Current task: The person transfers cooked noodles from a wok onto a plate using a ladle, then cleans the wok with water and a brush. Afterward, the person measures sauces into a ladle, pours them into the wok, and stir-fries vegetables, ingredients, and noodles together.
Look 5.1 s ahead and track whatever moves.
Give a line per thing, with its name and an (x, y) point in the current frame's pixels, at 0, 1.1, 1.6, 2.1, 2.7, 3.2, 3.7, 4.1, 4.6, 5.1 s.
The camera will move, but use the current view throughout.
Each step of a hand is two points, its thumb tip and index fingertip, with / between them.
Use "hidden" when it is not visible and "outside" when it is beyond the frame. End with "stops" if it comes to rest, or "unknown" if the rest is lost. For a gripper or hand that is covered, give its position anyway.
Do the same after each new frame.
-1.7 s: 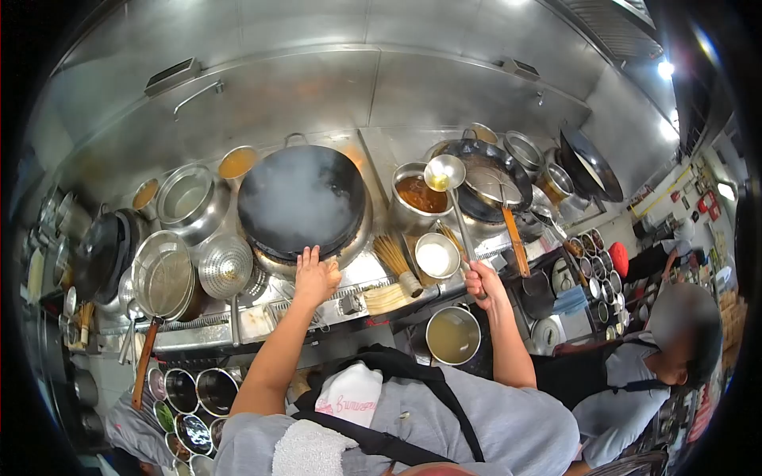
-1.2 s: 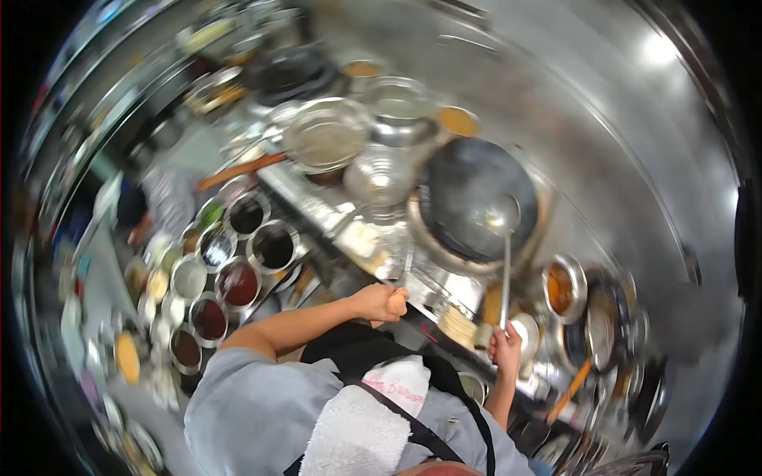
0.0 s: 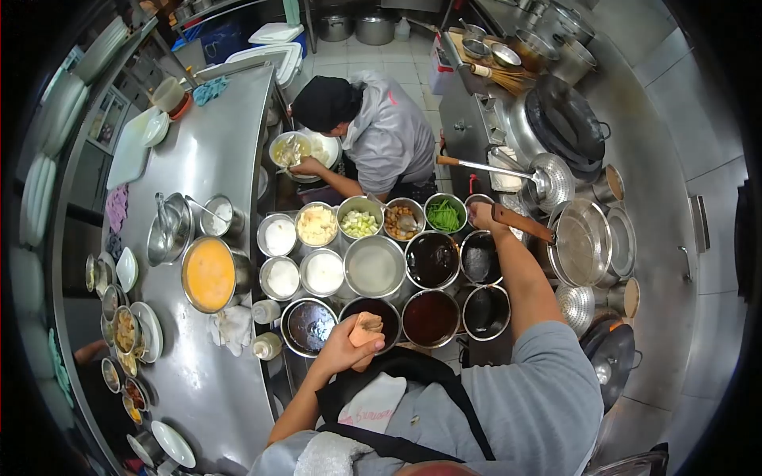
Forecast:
long steel ladle: hidden (582, 407) (582, 407) (582, 407) (582, 407) (582, 407) (582, 407) (582, 407) (581, 388) (530, 345)
folded orange cloth: (366, 332) (390, 315) (412, 320) (480, 389) (313, 421) (157, 355) (146, 348) (207, 376) (463, 452) (502, 434)
small steel bowl: (125, 330) (125, 330) (125, 330) (125, 330) (125, 330) (126, 331) (118, 312) (188, 287) (511, 393) (545, 379)
handful of sliced shallots: hidden (475, 212) (491, 249) (607, 358) hidden hidden hidden (589, 372) stops
left hand: (384, 345)/(376, 323) (407, 327)/(401, 303) (427, 330)/(426, 305) (495, 399)/(496, 375) (290, 409)/(294, 390) (136, 349)/(147, 344) (128, 335)/(131, 333) (188, 354)/(189, 340) (489, 430)/(483, 428) (532, 408)/(527, 409)
right hand: (470, 210)/(472, 213) (476, 205)/(475, 205) (507, 251)/(505, 247) (615, 363)/(613, 360) (614, 374)/(617, 374) (513, 386)/(516, 380) (443, 432)/(443, 433) (543, 444)/(548, 441) (550, 434)/(546, 433) (503, 392)/(491, 391)

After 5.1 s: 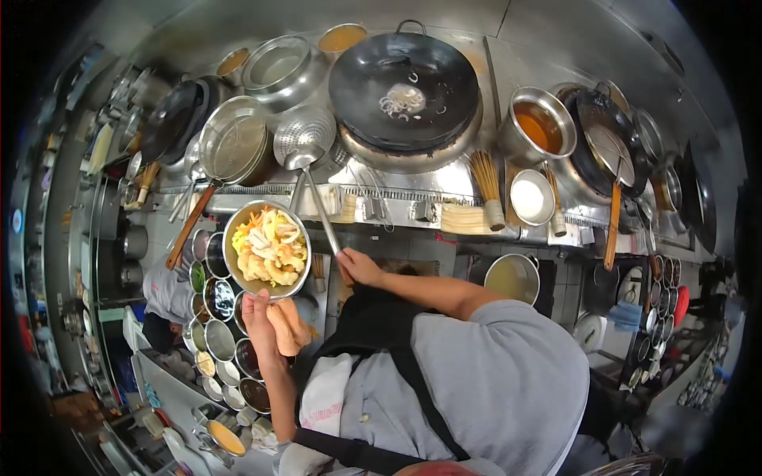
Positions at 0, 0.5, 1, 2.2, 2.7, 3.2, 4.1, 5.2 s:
long steel ladle: (318, 202) (295, 170) stops
folded orange cloth: (289, 326) (302, 304) (304, 304) (302, 266) (341, 225) (345, 212) (323, 245) (317, 263)
small steel bowl: (267, 249) (298, 230) (295, 231) (306, 200) (332, 158) (334, 146) (311, 182) (307, 195)
metal tongs: (375, 199) (375, 199) (375, 199) (353, 204) (381, 149) (441, 104) (385, 172) (342, 199)
left hand: (263, 290)/(265, 294) (285, 267)/(286, 269) (287, 268)/(287, 274) (296, 232)/(294, 241) (327, 191)/(326, 203) (328, 180)/(328, 187) (309, 210)/(311, 211) (303, 229)/(303, 233)
right hand: (339, 257)/(345, 264) (442, 259)/(447, 242) (399, 237)/(407, 231) (376, 234)/(388, 206) (411, 173)/(415, 146) (460, 123)/(467, 112) (408, 194)/(415, 168) (367, 216)/(367, 189)

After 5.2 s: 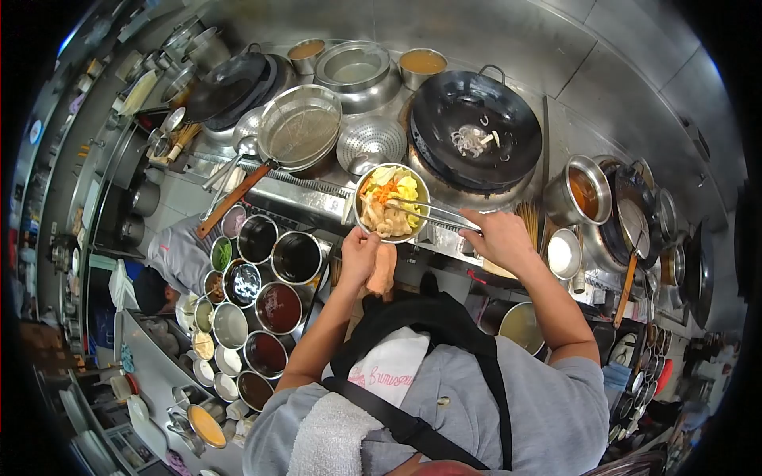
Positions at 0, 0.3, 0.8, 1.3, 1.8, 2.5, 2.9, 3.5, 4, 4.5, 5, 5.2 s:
folded orange cloth: (382, 270) (381, 262) (371, 249) (367, 258) (377, 246) (380, 237) (332, 259) (346, 235) (358, 245) (361, 255) (361, 264) (363, 263)
small steel bowl: (392, 202) (387, 194) (363, 189) (362, 194) (379, 183) (384, 181) (322, 198) (330, 166) (355, 182) (360, 192) (358, 202) (358, 201)
metal tongs: (435, 214) (466, 167) (487, 168) (469, 217) (483, 229) (491, 238) (462, 232) (457, 227) (471, 256) (448, 236) (399, 233) (408, 225)
left hand: (376, 233)/(374, 237) (374, 227)/(372, 228) (357, 219)/(358, 221) (355, 227)/(357, 222) (365, 214)/(368, 212) (370, 205)/(374, 205) (317, 230)/(319, 222) (328, 206)/(330, 202) (347, 215)/(349, 214) (350, 223)/(353, 219) (349, 233)/(352, 228) (349, 231)/(351, 228)
right hand: (464, 235)/(466, 212) (504, 196)/(508, 179) (508, 190)/(512, 179) (488, 243)/(496, 227) (497, 259)/(506, 243) (504, 268)/(512, 252) (480, 257)/(487, 240) (476, 250)/(483, 232) (485, 280)/(494, 266) (465, 273)/(477, 254) (421, 264)/(428, 241) (430, 249)/(437, 227)

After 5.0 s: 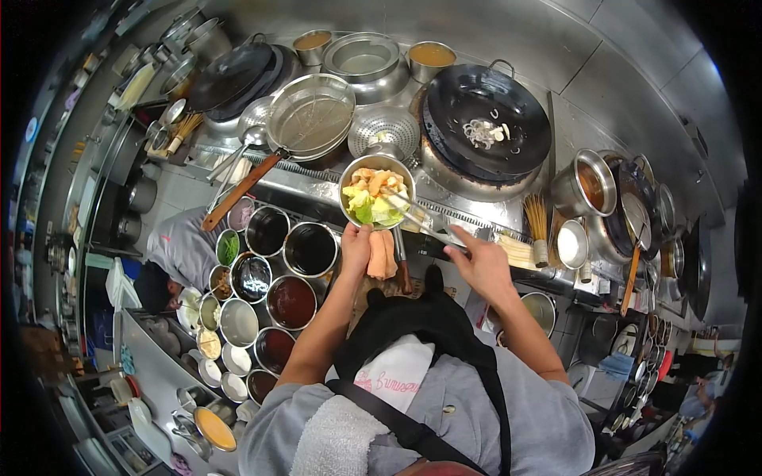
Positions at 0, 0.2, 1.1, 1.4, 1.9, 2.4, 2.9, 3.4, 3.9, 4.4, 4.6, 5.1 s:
long steel ladle: (399, 243) (399, 243) (399, 243) (399, 243) (399, 243) (399, 243) (399, 243) (439, 152) (464, 130) (473, 125) (473, 128) (408, 191)
folded orange cloth: (381, 255) (382, 253) (390, 246) (393, 244) (389, 245) (363, 249) (325, 279) (345, 235) hidden hidden hidden (333, 347)
small steel bowl: (377, 192) (378, 190) (381, 183) (383, 181) (377, 184) (355, 186) (317, 216) (348, 174) (383, 103) (380, 86) (361, 86) (355, 288)
metal tongs: (426, 221) (434, 214) (504, 162) (463, 183) (481, 168) (487, 246) (444, 211) (446, 220) (448, 228) stops
left hand: (369, 222)/(371, 218) (369, 221)/(371, 217) (375, 216)/(376, 208) (377, 213)/(378, 209) (372, 216)/(373, 212) (347, 219)/(349, 215) (309, 248)/(312, 241) (334, 203)/(335, 206) (369, 120)/(364, 119) (361, 110)/(357, 105) (348, 114)/(342, 110) (334, 313)/(332, 317)
right hand: (449, 252)/(455, 229) (457, 237)/(462, 215) (522, 186)/(528, 172) (495, 196)/(495, 175) (518, 191)/(519, 171) (491, 267)/(503, 253) (426, 253)/(441, 236) (450, 240)/(442, 231) (453, 192)/(450, 194) (476, 195)/(475, 180) (477, 195)/(472, 181) (456, 269)/(441, 260)

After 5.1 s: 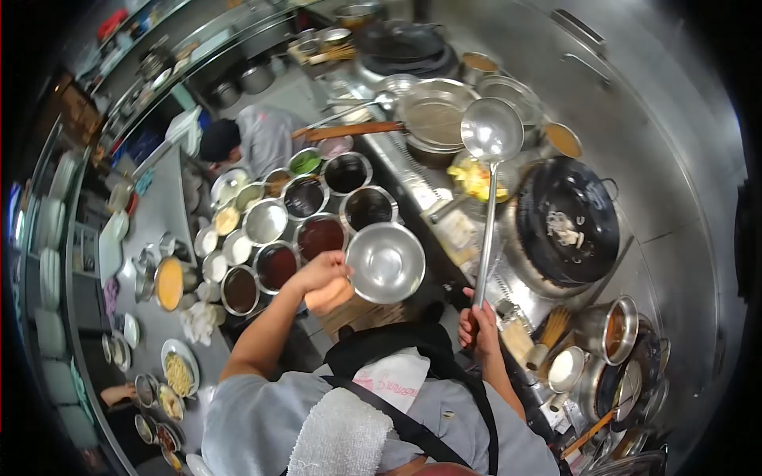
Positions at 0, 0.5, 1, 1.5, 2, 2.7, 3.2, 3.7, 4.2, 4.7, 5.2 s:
long steel ladle: (491, 205) (323, 261) (298, 300) (341, 282) (586, 280) (471, 426) (464, 419) (457, 440) (508, 446) (576, 332) (584, 293)
folded orange cloth: (329, 294) (242, 407) (261, 427) (310, 382) (366, 324) hidden hidden hidden (354, 316) hidden hidden
small steel bowl: (385, 262) (240, 361) (214, 419) (214, 419) hidden hidden hidden hidden hidden hidden hidden
left hand: (352, 269)/(347, 270) (236, 383)/(238, 379) (242, 418)/(250, 414) (324, 389)/(324, 386) (390, 325)/(388, 319) (377, 279)/(378, 275) (354, 298)/(355, 293) (343, 318)/(341, 313) (368, 320)/(370, 317) (334, 312)/(330, 306) (326, 309)/(324, 304)
right hand: (473, 305)/(466, 291) (358, 345)/(360, 333) (355, 357)/(354, 345) (400, 348)/(381, 345) (550, 341)/(560, 329) (419, 425)/(409, 426) (429, 426)/(428, 427) (423, 455)/(424, 448) outside/(461, 471) (543, 375)/(542, 362) (543, 341)/(562, 333)

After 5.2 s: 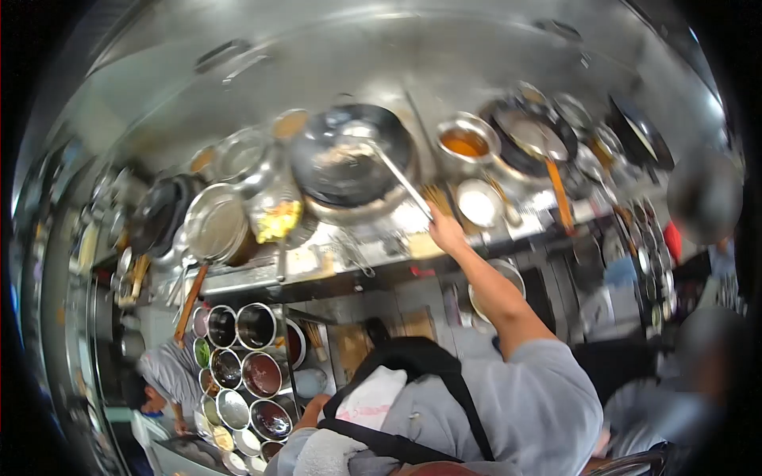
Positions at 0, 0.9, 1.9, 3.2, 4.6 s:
long steel ladle: (394, 170) (513, 335) (496, 313) (519, 320) (504, 318)
left hand: (333, 399)/(330, 399) (356, 378)/(351, 380) (349, 413)/(346, 411) (354, 388)/(352, 389) (345, 394)/(348, 393)
right hand: (427, 224)/(427, 202) (496, 382)/(497, 380) (488, 344)/(490, 346) (509, 369)/(513, 359) (497, 357)/(499, 359)

